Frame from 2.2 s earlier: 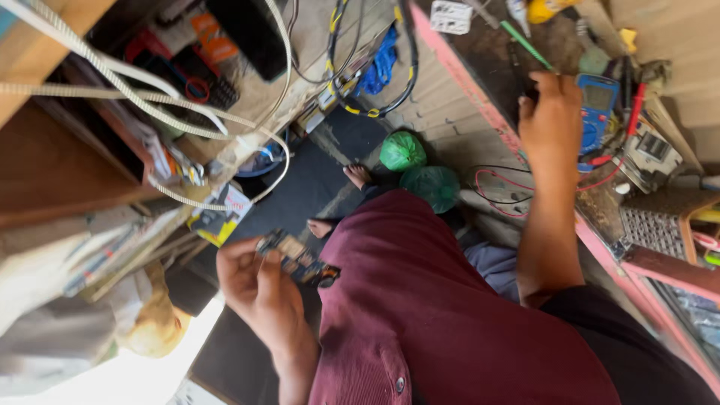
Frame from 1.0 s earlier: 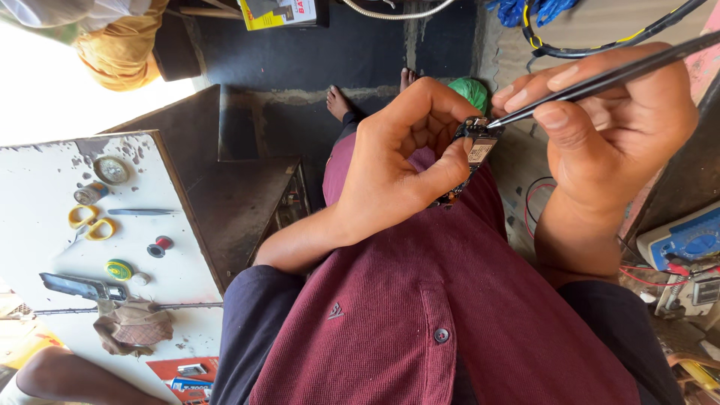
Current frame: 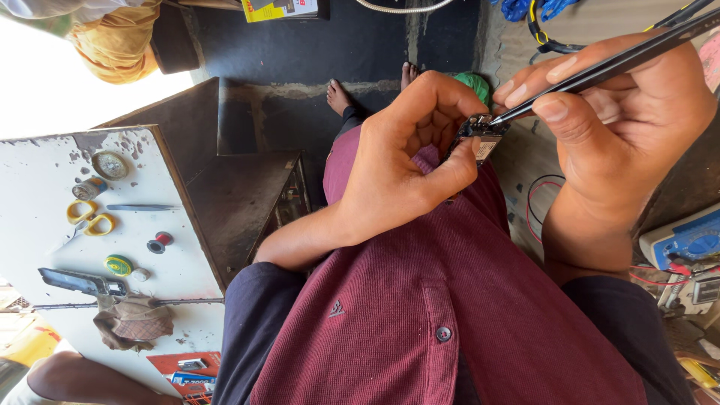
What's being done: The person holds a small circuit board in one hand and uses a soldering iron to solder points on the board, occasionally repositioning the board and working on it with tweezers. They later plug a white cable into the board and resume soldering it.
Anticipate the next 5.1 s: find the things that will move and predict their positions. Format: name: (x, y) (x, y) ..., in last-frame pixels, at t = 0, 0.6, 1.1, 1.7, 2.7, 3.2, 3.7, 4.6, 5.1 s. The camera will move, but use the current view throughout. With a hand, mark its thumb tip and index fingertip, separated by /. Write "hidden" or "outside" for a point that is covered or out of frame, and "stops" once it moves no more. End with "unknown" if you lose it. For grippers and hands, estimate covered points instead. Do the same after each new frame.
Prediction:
small blue circuit board: (477, 153) (478, 160) (479, 160) (441, 157) (400, 191) (413, 153) (453, 148) stops
black metal tweezers: (610, 68) (608, 69) (610, 68) outside hidden hidden hidden hidden hidden
soldering iron with green grip: hidden hidden hidden hidden hidden hidden (528, 217) (515, 207) (515, 208)
left hand: (474, 146)/(471, 125) (476, 144)/(471, 128) (475, 142)/(469, 131) (432, 130)/(434, 108) (396, 161)/(384, 138) (403, 133)/(386, 111) (440, 140)/(421, 108) (444, 136)/(422, 105) (446, 136)/(425, 106)
right hand: (548, 106)/(575, 76) (545, 107)/(570, 81) (549, 109)/(576, 81) outside unknown

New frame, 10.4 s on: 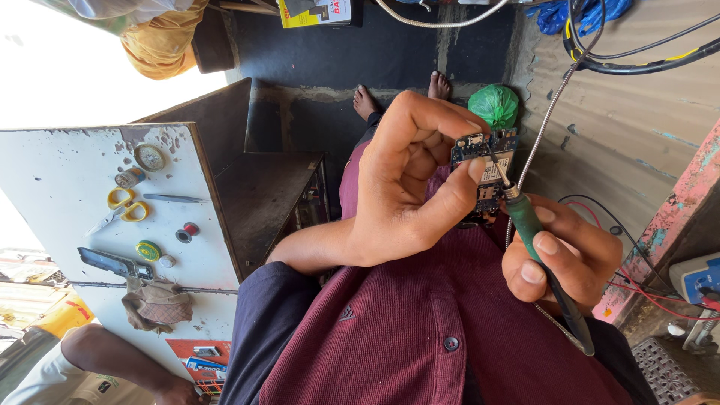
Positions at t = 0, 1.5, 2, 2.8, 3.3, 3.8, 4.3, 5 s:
small blue circuit board: (485, 178) (488, 176) (502, 190) (525, 193) (527, 192) (515, 193) (513, 184) (529, 181)
soldering iron with green grip: (533, 237) (536, 238) (608, 167) (639, 175) (639, 171) (621, 171) (577, 259) (550, 247)
left hand: (476, 166)/(462, 139) (478, 164)/(468, 137) (494, 183)/(486, 153) (502, 182)/(491, 161) (502, 198)/(494, 115) (496, 190)/(509, 149) (498, 179)/(507, 138) (507, 183)/(514, 141)
right hand: (538, 247)/(550, 235) (549, 261)/(559, 241) (538, 212)/(608, 187) (543, 202)/(628, 189) (545, 201)/(631, 189) (537, 203)/(613, 187) (567, 288)/(600, 269) (540, 252)/(572, 240)

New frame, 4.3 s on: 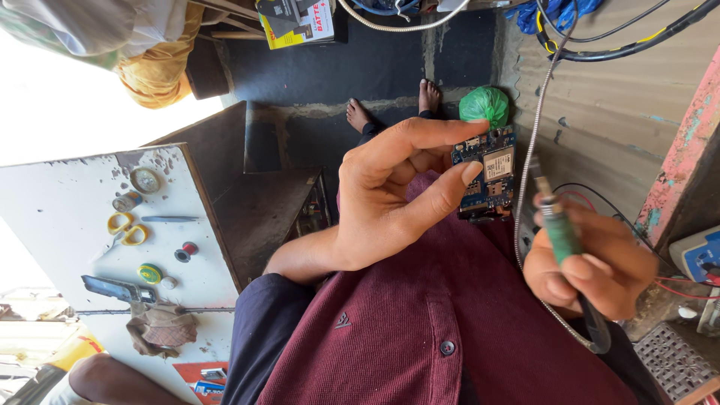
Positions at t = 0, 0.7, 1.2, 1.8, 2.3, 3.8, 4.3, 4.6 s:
small blue circuit board: (486, 174) (501, 170) stops
soldering iron with green grip: (565, 247) (537, 238) stops
left hand: (471, 171)/(475, 128) (481, 174)/(482, 131) (483, 177)/(485, 130) (483, 177)/(486, 130) (487, 175)/(492, 124) stops
right hand: (558, 279)/(588, 256) (529, 244)/(558, 228) stops

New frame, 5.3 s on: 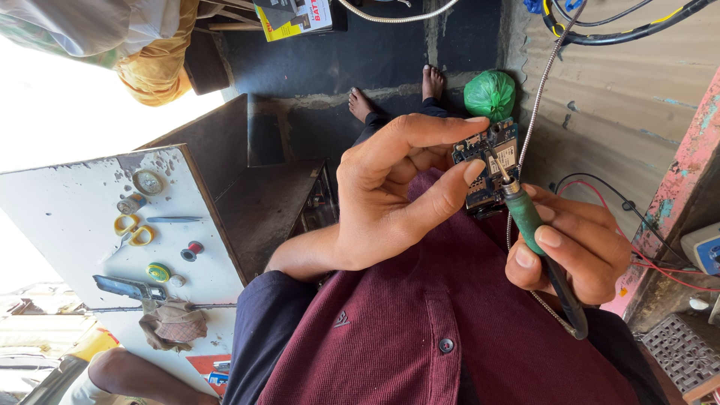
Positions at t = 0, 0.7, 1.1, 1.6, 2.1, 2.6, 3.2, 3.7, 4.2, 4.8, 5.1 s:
small blue circuit board: (488, 169) (489, 168) (481, 167) (481, 167) (479, 166) (484, 164) (487, 166) (485, 175) (485, 220) (456, 341) (499, 304)
soldering iron with green grip: (531, 233) (531, 233) (525, 229) (522, 227) (521, 227) (527, 230) (531, 238) (534, 246) (600, 178) (548, 320) (621, 269)
left hand: (469, 172)/(471, 126) (469, 173)/(472, 121) (472, 166)/(476, 115) (463, 167)/(472, 124) (465, 158)/(478, 123) (468, 159)/(482, 125) (470, 163)/(485, 124) (471, 168)/(483, 130) (474, 215)/(475, 149) (440, 339)/(436, 306) (469, 308)/(465, 273)
right hand: (527, 241)/(552, 225) (528, 239)/(554, 225) (513, 233)/(536, 229) (510, 227)/(522, 233) (505, 230)/(518, 235) (516, 229)/(526, 236) unknown

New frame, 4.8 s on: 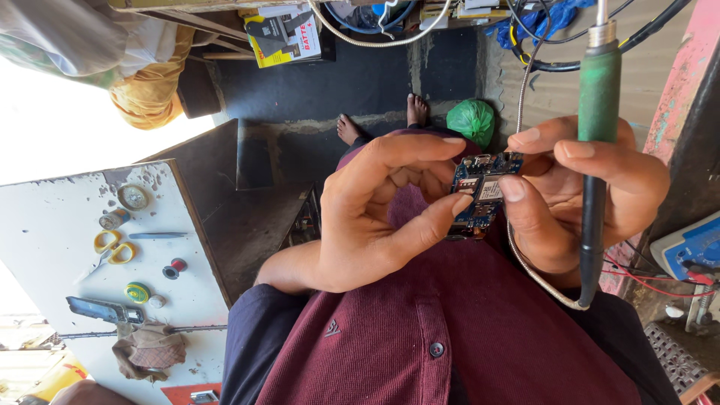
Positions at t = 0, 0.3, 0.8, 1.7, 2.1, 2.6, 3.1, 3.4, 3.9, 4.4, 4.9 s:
small blue circuit board: (479, 196) (540, 95) (579, 72) (578, 72) (581, 65) (565, 64) (568, 62) (557, 71) (540, 84) (528, 87) (529, 84)
soldering iron with green grip: (596, 146) (699, 12) outside outside outside outside outside outside outside (684, 5) (682, 1)
left hand: (461, 188)/(456, 123) (502, 99)/(498, 24) (541, 68)/outside (556, 79)/outside (564, 54)/outside (540, 48)/outside (546, 45)/outside (534, 57)/(546, 2) (507, 72)/(519, 22) (495, 75)/(501, 36) (499, 75)/(503, 16)
right hand: (516, 159)/(593, 121) (575, 79)/outside (607, 66)/outside (606, 62)/outside (611, 55)/outside (597, 53)/outside (603, 51)/outside (597, 54)/outside (579, 70)/outside (566, 70)/outside (563, 69)/outside

